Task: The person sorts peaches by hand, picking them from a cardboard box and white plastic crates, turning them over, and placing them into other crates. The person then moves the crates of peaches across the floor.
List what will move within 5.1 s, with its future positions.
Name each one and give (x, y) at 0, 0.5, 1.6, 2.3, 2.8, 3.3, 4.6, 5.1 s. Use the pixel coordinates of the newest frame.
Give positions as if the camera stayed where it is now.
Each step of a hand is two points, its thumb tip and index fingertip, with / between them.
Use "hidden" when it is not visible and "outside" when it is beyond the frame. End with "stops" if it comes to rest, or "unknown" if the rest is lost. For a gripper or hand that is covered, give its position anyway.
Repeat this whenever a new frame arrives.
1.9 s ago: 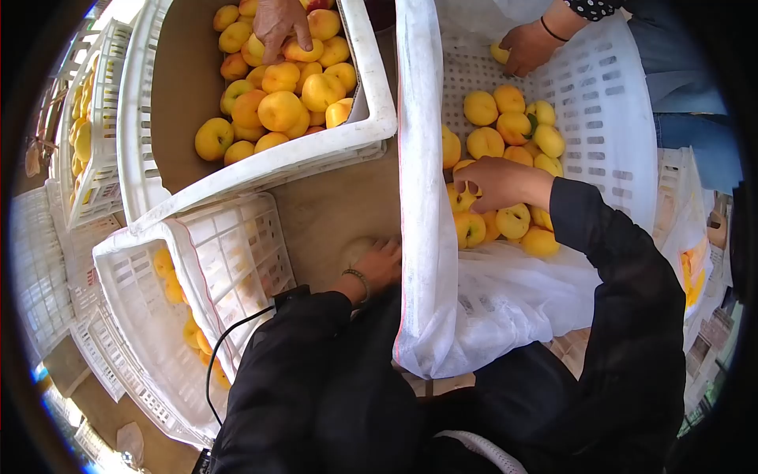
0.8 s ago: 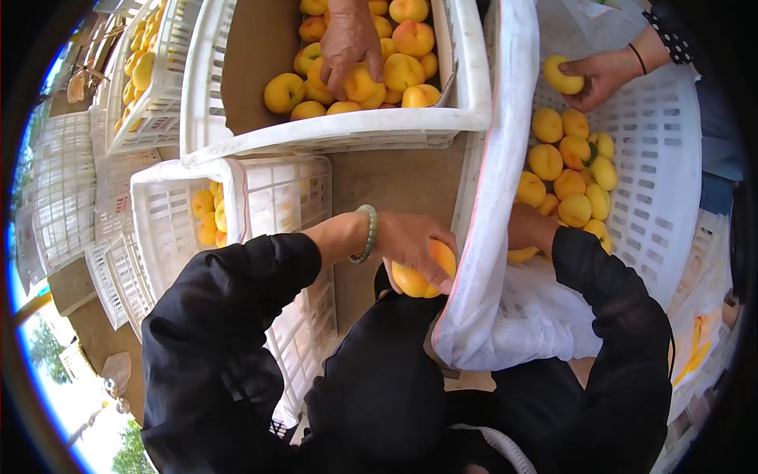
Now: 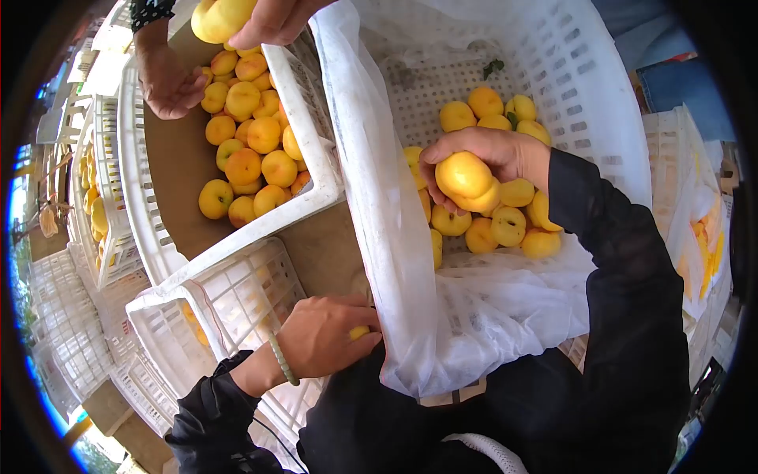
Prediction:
yellow-orange flat peach: (359, 333) (320, 346) (245, 212) (251, 187) stops
golden flat peach: (467, 181) (359, 236) (276, 185) (286, 173) stops
speckled pale yellow peach: hidden hidden (436, 233) (441, 204) (361, 252) (229, 355) hidden hidden
golden flat peach: hidden hidden hidden hidden hidden hidden (431, 238) (390, 274)
left hand: (374, 338)/(378, 329) (303, 288)/(381, 254) (265, 197)/(265, 164) (324, 256)/(320, 215) (339, 192)/(382, 176) (209, 331)/(270, 299) (446, 299)/(448, 174) (357, 194)/(404, 206)
right hand: (431, 157)/(439, 188) (306, 162)/(262, 178) (448, 236)/(423, 229) (458, 215)/(452, 197) (431, 195)/(456, 195) (460, 199)/(435, 191) (419, 128)/(385, 226) (499, 250)/(490, 236)

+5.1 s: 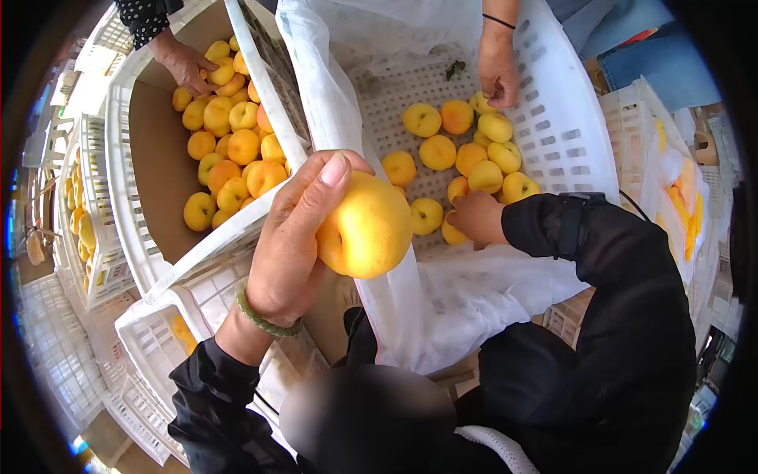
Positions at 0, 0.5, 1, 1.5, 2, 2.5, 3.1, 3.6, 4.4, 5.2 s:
golden flat peach: (362, 225) (355, 259) (332, 290) (247, 296) (218, 266) (244, 153) (238, 142) stops
yellow flat peach: (457, 230) (429, 201) (354, 194) (264, 183) (273, 156) (341, 81) (225, 190) (198, 163) (231, 162) (231, 162)
yellow flat peach: hidden hidden hidden hidden hidden hidden hidden (475, 165) (327, 120) (357, 207)
left hand: (328, 150)/(370, 168) (334, 176)/(362, 216) (315, 197)/(360, 179) (199, 186)/(284, 165) (221, 153)/(286, 123) (256, 103)/(250, 124) (241, 195)/(255, 136) (207, 178)/(197, 143) (342, 131)/(316, 97) (375, 157)/(380, 163)
right hand: (474, 234)/(464, 222) (444, 206)/(424, 183) (324, 151)/(329, 159) (304, 151)/(257, 117) (315, 225)/(242, 91) (357, 86)/(334, 45) (247, 226)/(220, 125) (484, 176)/(470, 156) (351, 106)/(344, 115) (471, 94)/(467, 101)

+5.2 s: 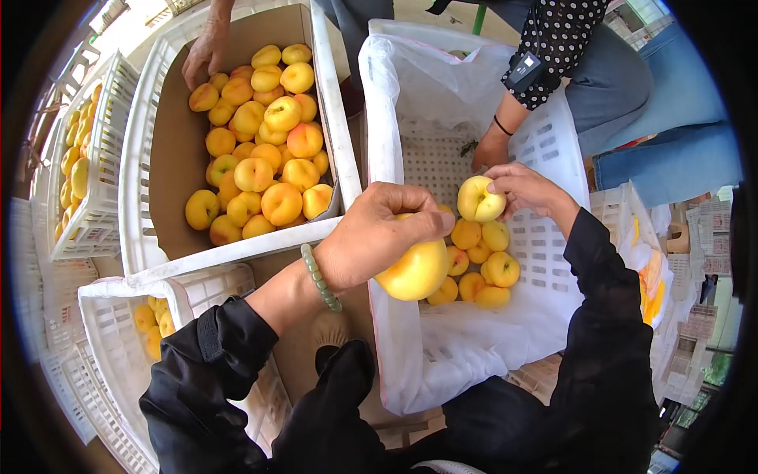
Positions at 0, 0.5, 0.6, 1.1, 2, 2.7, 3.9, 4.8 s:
yellow flat peach: (411, 265) (333, 272) (246, 256) (199, 185) (200, 163) stops
pale yellow flat peach: (481, 199) (419, 187) (329, 162) (230, 160) (235, 149) stops
yellow-orange flat peach: hidden hidden hidden (481, 210) (352, 279) (151, 379) hidden hidden
golden flat peach: (501, 269) (501, 269) (501, 269) hidden hidden (501, 273) (297, 300) (319, 349)
left hand: (445, 232)/(438, 235) (428, 238)/(401, 146) (326, 194)/(310, 131) (230, 159)/(220, 146) (303, 254)/(345, 227) (166, 401)/(135, 354) (260, 230)/(316, 249) (344, 290)/(352, 280)
right hand: (493, 185)/(485, 188) (481, 122)/(443, 201) (445, 212)/(446, 209) (480, 243)/(465, 222) (378, 340)/(363, 239) (513, 275)/(506, 258) (474, 241)/(470, 216) (499, 210)/(452, 229)

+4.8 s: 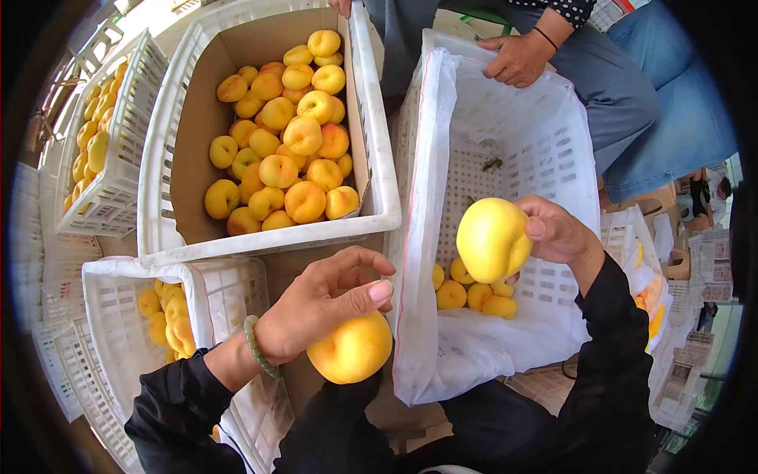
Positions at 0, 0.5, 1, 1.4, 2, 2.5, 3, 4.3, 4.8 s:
golden flat peach: (349, 344) (222, 204) (230, 158) (238, 161) stops
pale yellow flat peach: (494, 239) (283, 133) (238, 125) (253, 108) stops
red-blushed peach with dark spots: hidden hidden (464, 270) (483, 206) (437, 168) (150, 366) hidden hidden hidden
golden flat peach: hidden hidden hidden hidden hidden (522, 182) (494, 200) (363, 317) (345, 310)
yellow-orange flat peach: hidden hidden hidden hidden hidden hidden hidden (496, 214) (366, 215)
left hand: (386, 285)/(388, 277) (281, 132)/(285, 99) (232, 135)/(220, 118) (460, 241)/(509, 154) (445, 152)/(440, 137) (112, 342)/(158, 317) (155, 352)/(147, 336) (394, 244)/(396, 257) (361, 224)/(348, 205)
right hand: (529, 221)/(482, 237) (479, 241)/(483, 245) (468, 276)/(455, 255) (488, 182)/(466, 201) (420, 243)/(412, 216) (561, 152)/(477, 163) (508, 237)/(458, 164) (521, 218)/(485, 217) (443, 276)/(435, 254)

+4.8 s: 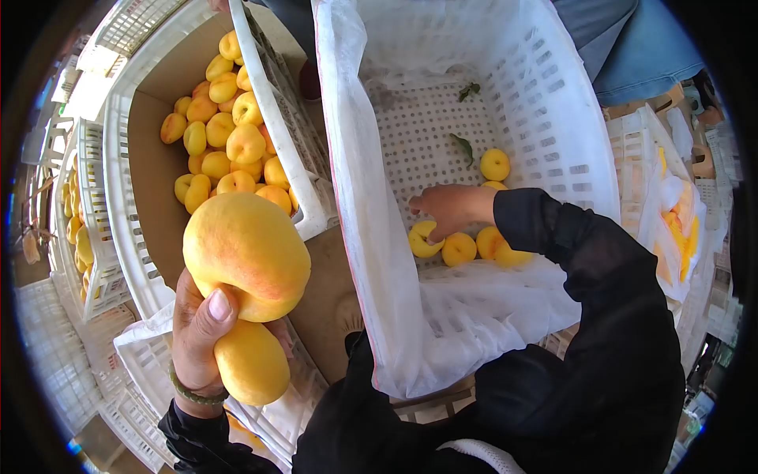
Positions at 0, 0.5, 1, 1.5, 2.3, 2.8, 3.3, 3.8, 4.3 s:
golden flat peach: (251, 361) (182, 227) (208, 229) stops
yellow-orange flat peach: (246, 255) (214, 182) hidden hidden hidden hidden hidden hidden hidden
yellow flat peach: (424, 238) (424, 211) (391, 168) (363, 179) (385, 289) (295, 321) stops
red-blushed yellow peach: (513, 255) (513, 255) (513, 255) (513, 255) (452, 195) (191, 206) hidden hidden hidden
left hand: (215, 289)/(243, 239) (208, 181)/(216, 169) (195, 181)/(196, 151) (298, 182)/(322, 157) (345, 301)/(331, 227) (158, 287)/(210, 178) (150, 214)/(142, 216) (323, 373)/(307, 343) (325, 338)/(319, 317)
right hand: (433, 239)/(421, 216) (413, 202)/(408, 215) (350, 109)/(354, 195) (501, 258)/(507, 238) (440, 142)/(415, 216) (268, 142)/(237, 243) (385, 144)/(393, 176) (516, 240)/(513, 226) (502, 185)/(503, 182)

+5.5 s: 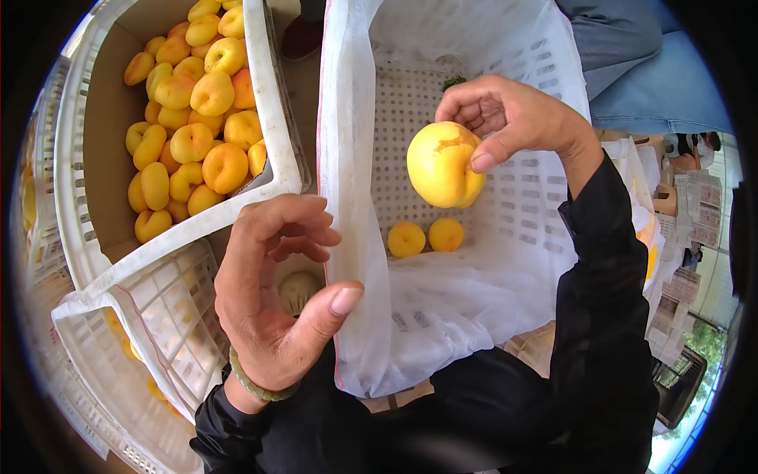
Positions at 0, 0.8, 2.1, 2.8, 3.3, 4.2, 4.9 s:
yellow peach with brown scar: (447, 164) (308, 290) (227, 392) (206, 451) hidden hidden hidden
yellow flat peach: hidden (459, 215) (125, 309) (188, 421) hidden hidden hidden
pale yellow flat peach: (464, 159) (464, 159) (458, 160) (151, 121) hidden hidden hidden
yellow flat peach: (406, 239) (406, 239) (406, 239) (406, 239) (406, 239) (393, 215) hidden
left hand: (366, 294)/(310, 202) (258, 238)/(319, 245) (136, 380)/(168, 268) (187, 432)/(189, 417) (227, 429)/(218, 413) (216, 347)/(208, 312) (264, 312)/(262, 300)
right hand: (475, 173)/(442, 142) (461, 203)/(453, 198) (464, 171)/(457, 142) (167, 174)/(177, 85) (179, 171)/(183, 136) (415, 235)/(386, 203) (630, 393)/(366, 219)

